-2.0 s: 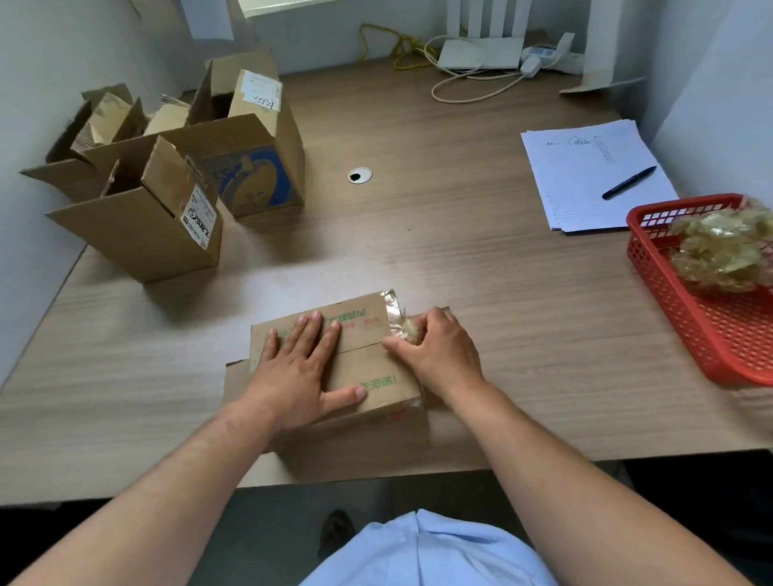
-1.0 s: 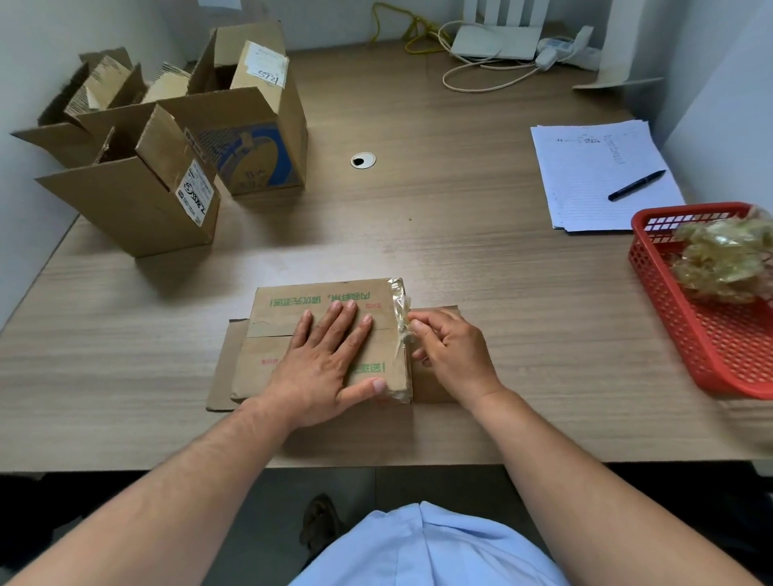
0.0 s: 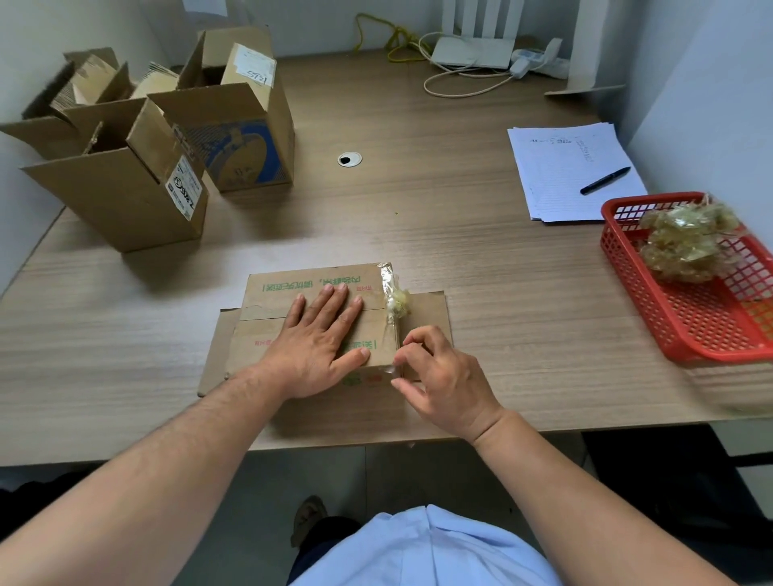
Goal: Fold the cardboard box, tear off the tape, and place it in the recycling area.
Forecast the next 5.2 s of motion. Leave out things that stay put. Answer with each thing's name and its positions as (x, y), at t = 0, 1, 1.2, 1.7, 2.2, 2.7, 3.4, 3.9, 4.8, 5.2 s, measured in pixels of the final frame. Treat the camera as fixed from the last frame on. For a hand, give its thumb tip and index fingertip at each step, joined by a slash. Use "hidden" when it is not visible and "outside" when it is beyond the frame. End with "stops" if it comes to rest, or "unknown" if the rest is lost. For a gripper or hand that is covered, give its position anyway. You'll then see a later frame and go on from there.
crumpled strip of clear tape: (397, 303) (392, 291) (392, 291) (394, 291) (395, 296) (396, 295) (391, 284) (388, 286) (383, 302) (392, 303)
left hand: (366, 348)/(360, 290) (370, 348)/(358, 288) (369, 345)/(358, 287) (371, 348)/(354, 305) (371, 349)/(354, 304) (371, 348)/(355, 302) (371, 336)/(355, 287) (370, 338)/(357, 285) (367, 342)/(357, 286) (370, 372)/(360, 289)
right hand: (392, 380)/(400, 361) (408, 276)/(403, 251) (409, 247)/(402, 242) (389, 252)/(382, 263) (378, 264)/(381, 266) (373, 267)/(375, 268) (395, 254)/(404, 263) (416, 272)/(406, 275) (400, 315)/(399, 311) (408, 305)/(414, 305)

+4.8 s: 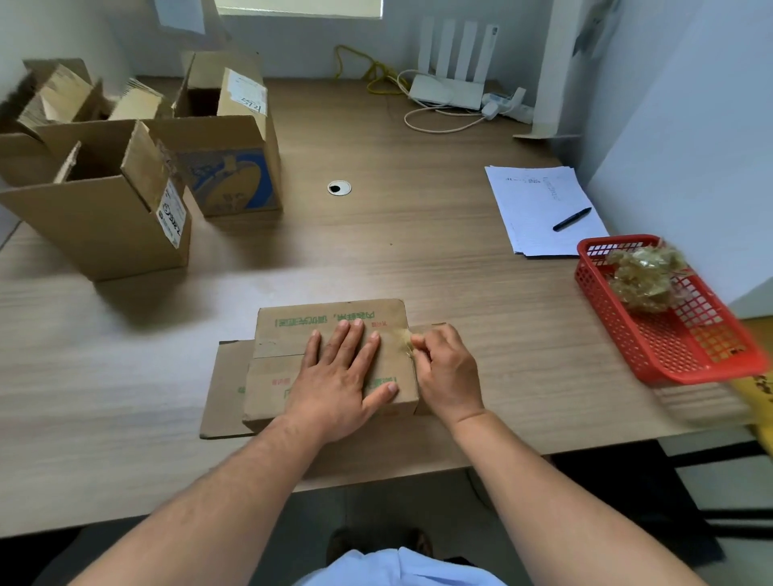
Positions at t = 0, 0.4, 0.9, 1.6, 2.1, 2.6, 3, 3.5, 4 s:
cardboard box with green and red print: (329, 365) (329, 364) (417, 338) (457, 320) (454, 319) (440, 327) (441, 330) (412, 346) (415, 338)
crumpled strip of clear tape: (407, 341) (411, 340) (601, 271) (653, 259) (652, 245) hidden hidden hidden hidden
left hand: (395, 381)/(375, 323) (391, 409)/(376, 325) (478, 377)/(453, 302) (514, 355)/(480, 286) (515, 355)/(481, 284) (506, 369)/(475, 293) (442, 334)/(373, 274) (394, 379)/(324, 324) (395, 381)/(339, 325)
right hand: (416, 350)/(415, 346) (420, 339)/(425, 339) (601, 277)/(602, 276) (650, 264)/(639, 265) (653, 247)/(643, 254) (641, 229)/(645, 231) (474, 309)/(508, 281) (464, 337)/(481, 286) (468, 257)/(465, 297)

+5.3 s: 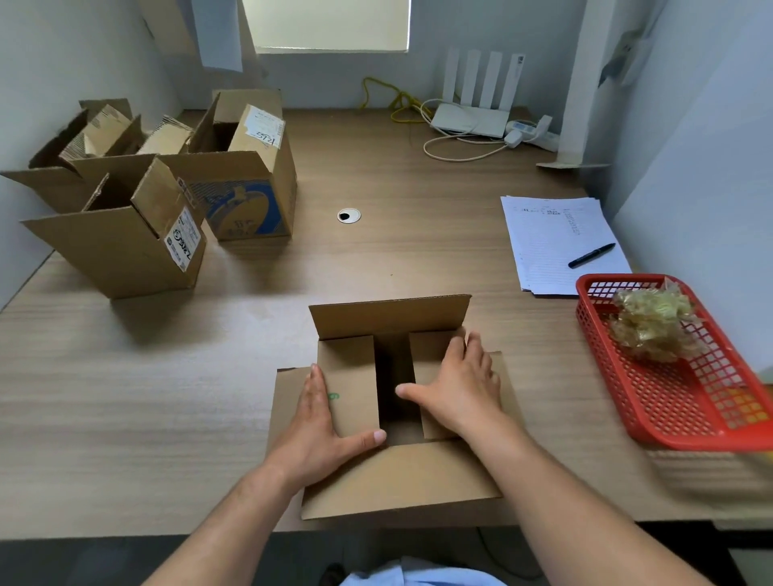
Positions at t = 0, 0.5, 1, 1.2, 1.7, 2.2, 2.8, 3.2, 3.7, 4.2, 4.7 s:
cardboard box with green and red print: (394, 405) (408, 390) (408, 377) (407, 377) (404, 340) (395, 365) (405, 373) (409, 380) (400, 321) (399, 336) (401, 333)
left hand: (384, 430)/(311, 358) (385, 390)/(325, 351) (338, 347)/(338, 349) (317, 323)/(332, 356) (274, 275)/(334, 299) (333, 316)/(338, 327) (343, 337)/(343, 323) (356, 328)/(349, 319) (292, 295)/(306, 295) (304, 311)/(306, 320) (316, 311)/(320, 308)
right hand: (398, 380)/(459, 331) (480, 335)/(478, 340) (476, 330)/(475, 340) (479, 326)/(481, 344) (519, 260)/(474, 285) (466, 320)/(464, 299) (478, 307)/(464, 306) (480, 322)/(463, 321) (502, 287)/(488, 286) (483, 308)/(480, 312) (483, 324)/(488, 320)

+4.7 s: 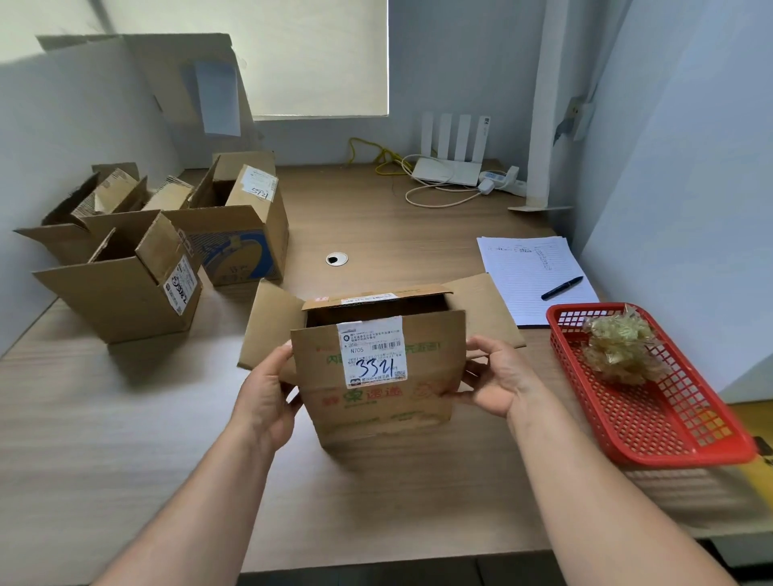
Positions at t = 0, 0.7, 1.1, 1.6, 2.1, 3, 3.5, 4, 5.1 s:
cardboard box with green and red print: (380, 362) (379, 347) (375, 352) (370, 376) (330, 394) (327, 407) (325, 410) (322, 413) outside
left hand: (302, 344)/(306, 342) (314, 354)/(320, 347) (253, 294)/(312, 346) (322, 358)/(322, 362) (252, 401)/(257, 390) (306, 444)/(276, 399) (301, 444)/(276, 395) (278, 447)/(230, 416) outside/(385, 567)
right hand: (456, 351)/(459, 348) (452, 332)/(441, 350) (441, 316)/(431, 314) (426, 326)/(419, 355) (352, 408)/(374, 369) (358, 409)/(368, 371) (346, 398)/(363, 362) (406, 431)/(464, 422) outside

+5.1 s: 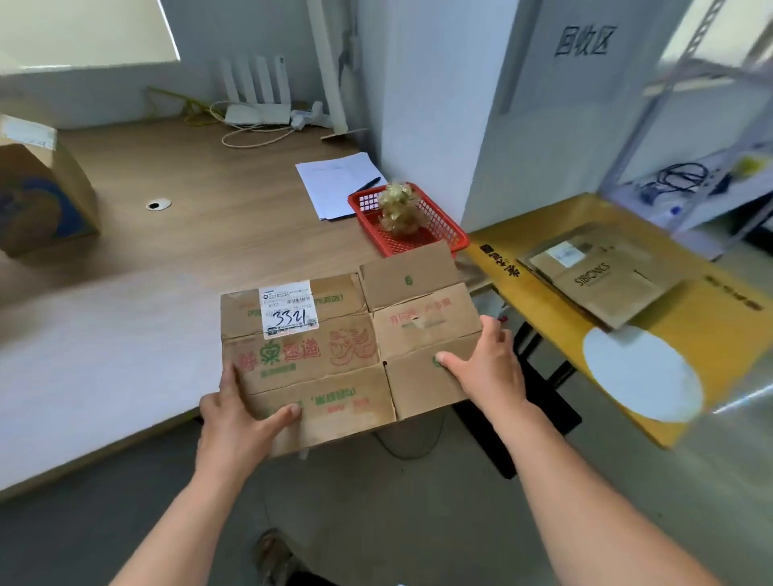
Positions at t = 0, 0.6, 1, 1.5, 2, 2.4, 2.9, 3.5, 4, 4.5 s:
cardboard box with green and red print: (356, 344) (585, 355) (647, 352) (585, 297) (528, 298) (530, 307) (530, 304) (543, 271) (543, 271) hidden
left hand: (298, 408)/(238, 360) (599, 392)/(556, 311) (675, 349)/(632, 281) (635, 289)/(582, 247) (616, 280)/(565, 262) (617, 294)/(591, 259) (621, 286)/(590, 269) (591, 342)/(546, 321) (446, 495)/(386, 496) (208, 498)/(144, 515)
right hand: (439, 349)/(482, 314) outside outside (744, 282)/outside (663, 250)/(672, 233) (642, 261)/(628, 238) (637, 269)/(622, 247) (611, 303)/(592, 292) (458, 433)/(439, 424) (226, 432)/(226, 428)

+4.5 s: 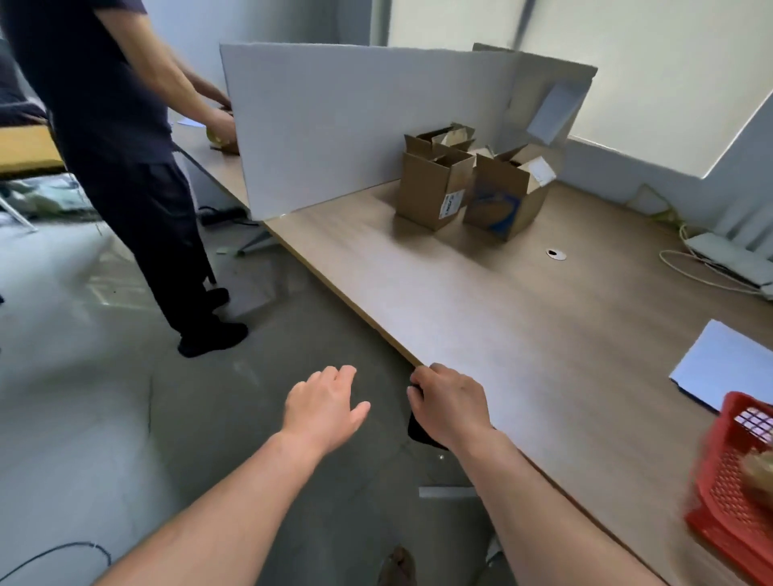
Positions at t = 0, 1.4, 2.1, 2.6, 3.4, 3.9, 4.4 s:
plain cardboard box with white label: (432, 185) (432, 185) (430, 190) (431, 227) (451, 246) (473, 215) (457, 212)
left hand: (370, 391)/(353, 359) (396, 179)/(394, 155) (422, 183)/(424, 188) (436, 181)/(442, 186) (426, 170)/(435, 212) (424, 133)/(444, 176) (435, 133)/(450, 163)
right hand: (414, 379)/(416, 380) (427, 199)/(430, 207) (442, 186)/(443, 207) (473, 211)/(469, 213) (494, 211)/(482, 233) (541, 181)/(501, 201) (492, 191)/(492, 204)

